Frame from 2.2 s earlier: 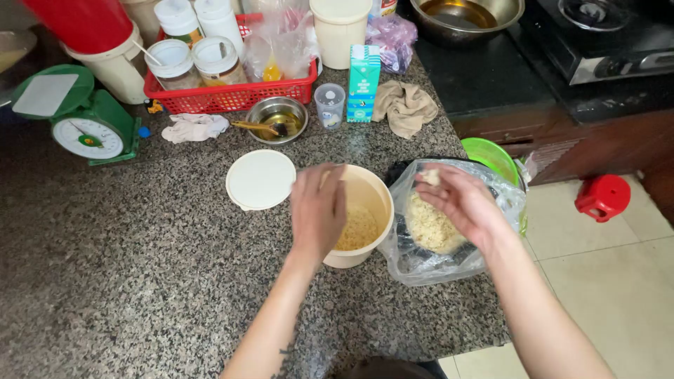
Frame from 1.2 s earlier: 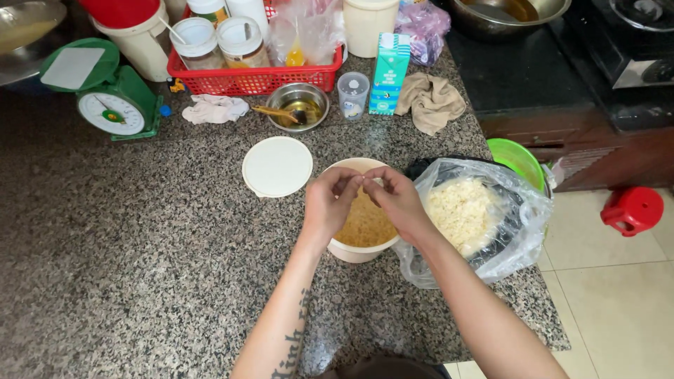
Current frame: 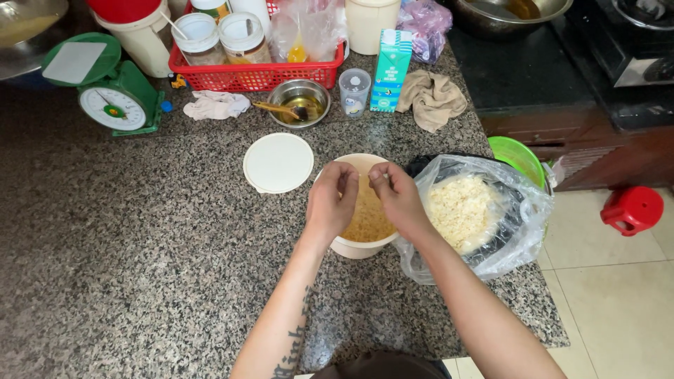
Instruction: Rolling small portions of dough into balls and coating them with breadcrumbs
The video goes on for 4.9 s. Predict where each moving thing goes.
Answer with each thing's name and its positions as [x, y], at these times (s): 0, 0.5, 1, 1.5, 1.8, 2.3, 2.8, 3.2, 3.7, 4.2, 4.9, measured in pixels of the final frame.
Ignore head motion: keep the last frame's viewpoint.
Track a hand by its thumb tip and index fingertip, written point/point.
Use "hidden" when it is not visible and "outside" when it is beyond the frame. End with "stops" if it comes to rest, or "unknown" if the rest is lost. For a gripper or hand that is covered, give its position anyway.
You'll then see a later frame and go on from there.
left hand: [354, 177]/[355, 177] [367, 184]/[369, 175] [356, 174]/[358, 171] [351, 175]/[352, 175] [357, 180]/[357, 180] [354, 178]/[355, 179] [366, 180]/[363, 174] [350, 175]/[351, 179] [359, 180]/[358, 179] [363, 181]/[364, 179] [356, 176]/[357, 178]
right hand: [374, 170]/[369, 176] [381, 176]/[369, 158] [368, 181]/[360, 175] [376, 174]/[371, 173] [363, 177]/[362, 176] [368, 175]/[367, 177] [375, 169]/[372, 170] [375, 174]/[371, 171] [373, 179]/[365, 160] [370, 180]/[362, 159] [369, 175]/[366, 176]

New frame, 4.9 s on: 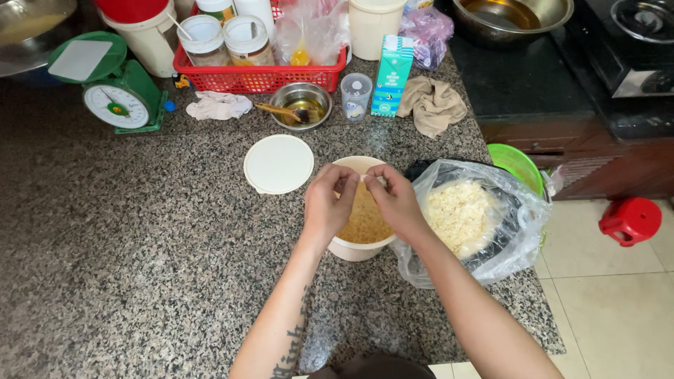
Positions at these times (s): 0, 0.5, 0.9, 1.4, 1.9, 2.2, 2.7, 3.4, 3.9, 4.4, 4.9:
small pale dough clump: [373, 179] [375, 181] [383, 178] [385, 178] [373, 178] [373, 178] [380, 180] [375, 183] [369, 176] [386, 172] [383, 178]
left hand: [356, 177]/[356, 179] [355, 178]/[356, 179] [348, 170]/[348, 170] [348, 175]/[349, 180] [353, 175]/[354, 176] [358, 177]/[358, 178] [354, 178]/[353, 166] [360, 179]/[359, 180] [366, 181]/[363, 175] [344, 172]/[352, 168] [346, 177]/[349, 159]
right hand: [368, 177]/[366, 177] [362, 178]/[362, 177] [380, 171]/[374, 177] [373, 177]/[369, 177] [376, 182]/[371, 157] [365, 178]/[361, 175] [368, 175]/[364, 175] [363, 178]/[361, 178] [373, 181]/[367, 156] [387, 176]/[375, 161] [373, 175]/[369, 175]

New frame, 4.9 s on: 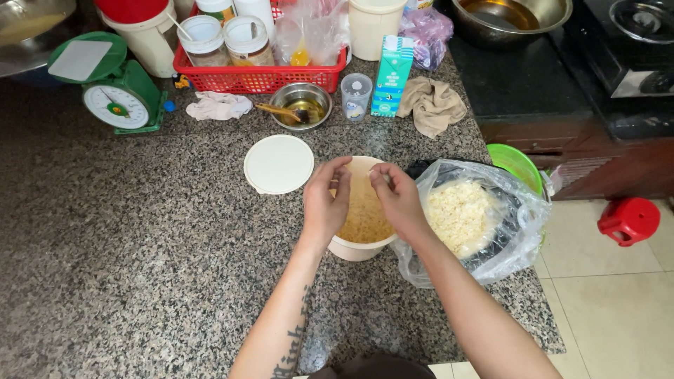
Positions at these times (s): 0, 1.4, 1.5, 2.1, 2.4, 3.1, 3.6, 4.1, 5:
small pale dough clump: [383, 178] [373, 179] [373, 180] [370, 175] [370, 176] [374, 179] [368, 178] stops
left hand: [346, 178]/[349, 160] [354, 174]/[356, 176] [357, 177]/[358, 178] [349, 177]/[350, 177] [362, 182]/[362, 177] [356, 181]/[357, 180] stops
right hand: [374, 175]/[370, 175] [365, 179]/[360, 174] [364, 179]/[361, 177] [374, 172]/[368, 176] [369, 174]/[363, 180] [377, 185]/[368, 159] [375, 180]/[364, 160] [374, 178]/[362, 161] [369, 176]/[362, 178]

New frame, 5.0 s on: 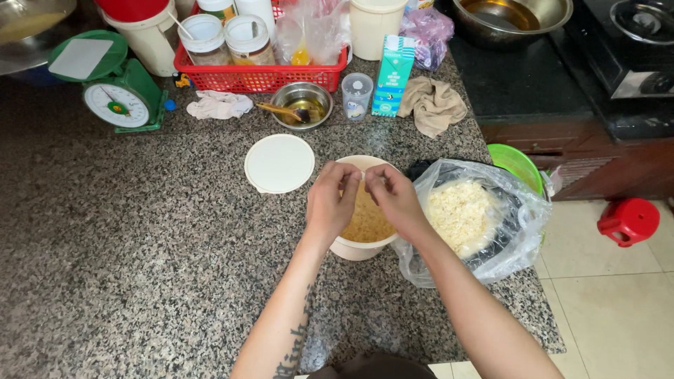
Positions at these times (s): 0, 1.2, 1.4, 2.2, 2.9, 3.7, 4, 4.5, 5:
small pale dough clump: [365, 176] [364, 173] [366, 177] [371, 179] [372, 180] [379, 176] [367, 175] [369, 176] [386, 175]
right hand: [370, 176]/[362, 178] [366, 177]/[364, 176] [366, 178]/[363, 177] [362, 176]/[362, 175] [367, 176]/[364, 176] [377, 178]/[371, 159] [365, 177]/[364, 177] [366, 176]/[364, 178] [368, 181]/[375, 162]

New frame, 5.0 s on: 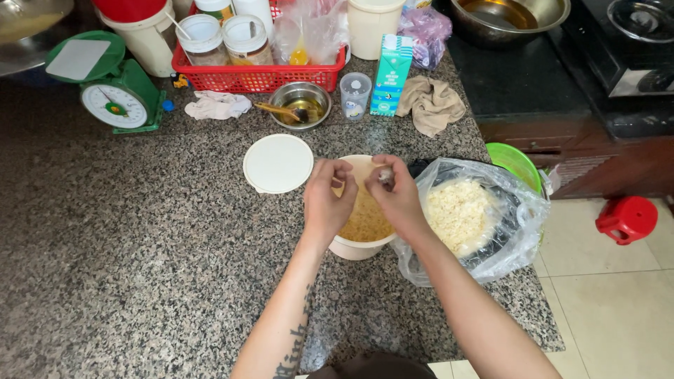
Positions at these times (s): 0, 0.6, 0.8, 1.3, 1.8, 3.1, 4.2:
small pale dough clump: [384, 175] [376, 177] [369, 178] [367, 178] [364, 177] [377, 175] [364, 175]
left hand: [350, 177]/[349, 172] [346, 173]/[349, 172] [366, 183]/[365, 177] [363, 182]/[362, 179] [357, 177]/[357, 178] [348, 173]/[352, 172] [354, 175]/[355, 177]
right hand: [366, 180]/[373, 161] [376, 178]/[371, 160] [376, 178]/[370, 160] [375, 177]/[363, 161] [364, 178]/[362, 179] [374, 173]/[369, 177] [373, 172]/[367, 174]

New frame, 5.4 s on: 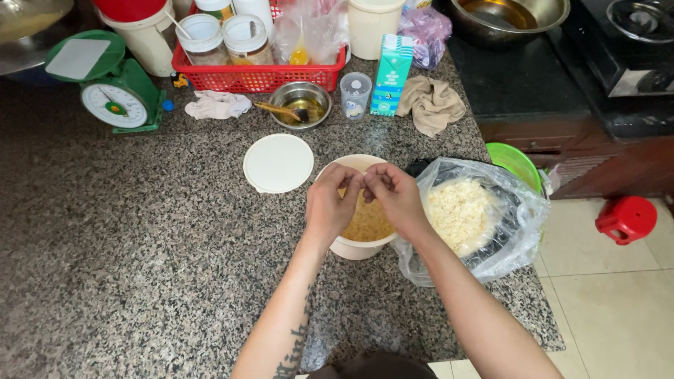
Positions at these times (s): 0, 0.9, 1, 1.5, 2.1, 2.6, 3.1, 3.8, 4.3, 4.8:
left hand: [360, 177]/[361, 183] [348, 175]/[349, 178] [352, 177]/[351, 179] [348, 178]/[350, 179] [352, 178]/[354, 178] [349, 173]/[351, 175] [339, 178]/[347, 167] [327, 171]/[335, 159] [341, 169]/[346, 165] [343, 166]/[346, 162]
right hand: [366, 175]/[364, 175] [378, 167]/[372, 173] [373, 169]/[367, 171] [377, 170]/[372, 169] [371, 180]/[373, 167] [372, 177]/[372, 167] [368, 191]/[371, 177] [459, 191]/[455, 183] [438, 184]/[439, 178] [468, 166]/[458, 163]

